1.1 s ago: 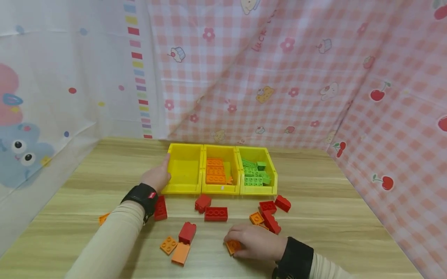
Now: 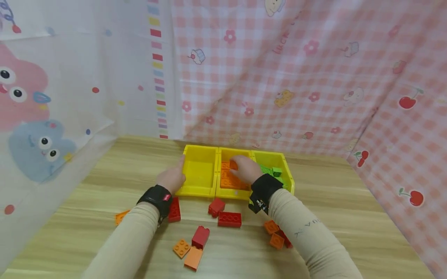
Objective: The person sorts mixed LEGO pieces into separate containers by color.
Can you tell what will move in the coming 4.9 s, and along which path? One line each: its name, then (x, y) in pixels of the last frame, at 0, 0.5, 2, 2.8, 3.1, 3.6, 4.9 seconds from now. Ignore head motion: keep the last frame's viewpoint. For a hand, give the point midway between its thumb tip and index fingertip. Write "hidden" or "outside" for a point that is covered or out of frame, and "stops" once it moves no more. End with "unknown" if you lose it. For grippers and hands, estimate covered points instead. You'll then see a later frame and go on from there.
square orange brick: (271, 226) (271, 226) (270, 225) (240, 172) (237, 166) (234, 166) hidden
right hand: (228, 165) (221, 165) (263, 222) (236, 174) (233, 168) (231, 167) (270, 224)

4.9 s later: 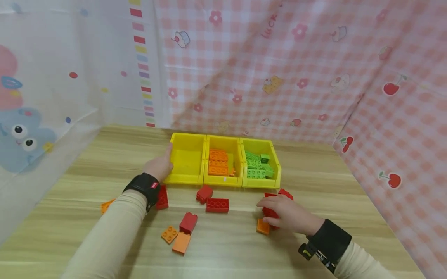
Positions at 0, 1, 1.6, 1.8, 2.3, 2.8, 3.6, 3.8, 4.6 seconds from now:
square orange brick: (263, 226) (255, 210) (230, 170) (223, 159) (215, 149) (214, 150) hidden hidden hidden
long orange brick: (107, 205) (107, 205) (107, 205) (107, 205) (107, 205) (107, 205) (107, 205) (107, 205) (120, 201)
left hand: (172, 153) (172, 152) (172, 153) (172, 153) (172, 153) (172, 153) (172, 153) (173, 154) (129, 193)
right hand: (257, 211) (249, 210) (224, 171) (218, 160) (212, 150) (213, 151) (268, 157) stops

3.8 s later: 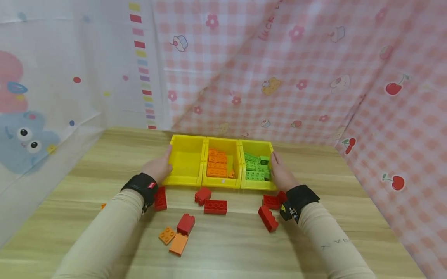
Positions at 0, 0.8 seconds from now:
long orange brick: (103, 206) (119, 202)
left hand: (173, 155) (129, 194)

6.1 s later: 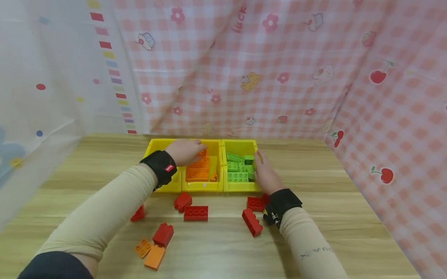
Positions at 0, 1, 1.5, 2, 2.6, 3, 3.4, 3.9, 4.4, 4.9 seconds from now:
square orange brick: (143, 248) (143, 248) (143, 248) (143, 248) (141, 248) (141, 249) (139, 246) (151, 200) (194, 153) (194, 154)
left hand: (203, 155) (206, 152) (196, 158) (162, 192) (145, 240) (144, 244) (140, 241) (153, 200) (193, 156) (195, 155)

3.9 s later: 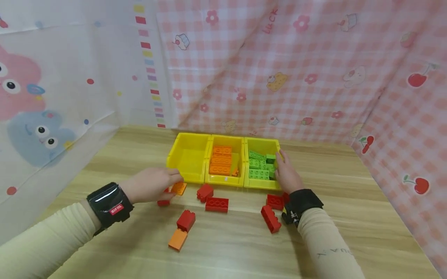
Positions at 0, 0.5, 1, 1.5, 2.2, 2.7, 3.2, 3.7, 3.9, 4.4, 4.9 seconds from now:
square orange brick: (179, 188) (218, 149) (218, 150) (217, 152) hidden hidden hidden hidden hidden hidden hidden
tall light orange brick: (177, 239) (177, 239) (177, 239) (177, 239) (177, 239) (181, 239) (181, 239) (209, 183) (218, 159) (226, 145) (222, 147)
left hand: (180, 189) (218, 152) (219, 151) (218, 151) (197, 192) (181, 230) (186, 238) (212, 183) (220, 161) (226, 141) (222, 145)

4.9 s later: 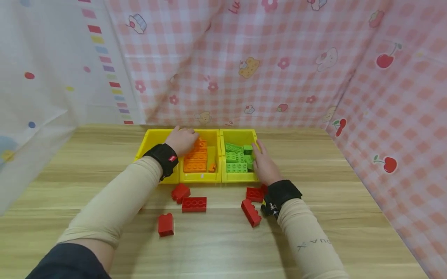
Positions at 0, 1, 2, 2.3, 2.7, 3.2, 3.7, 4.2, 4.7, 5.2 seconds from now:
long red brick: (128, 206) (128, 206) (130, 204) (141, 187) (154, 165) (157, 166) (157, 169) (150, 172) stops
left hand: (196, 140) (136, 190) (136, 197) (144, 184) (156, 165) (159, 166) (157, 168) (155, 165) (180, 188) (198, 203)

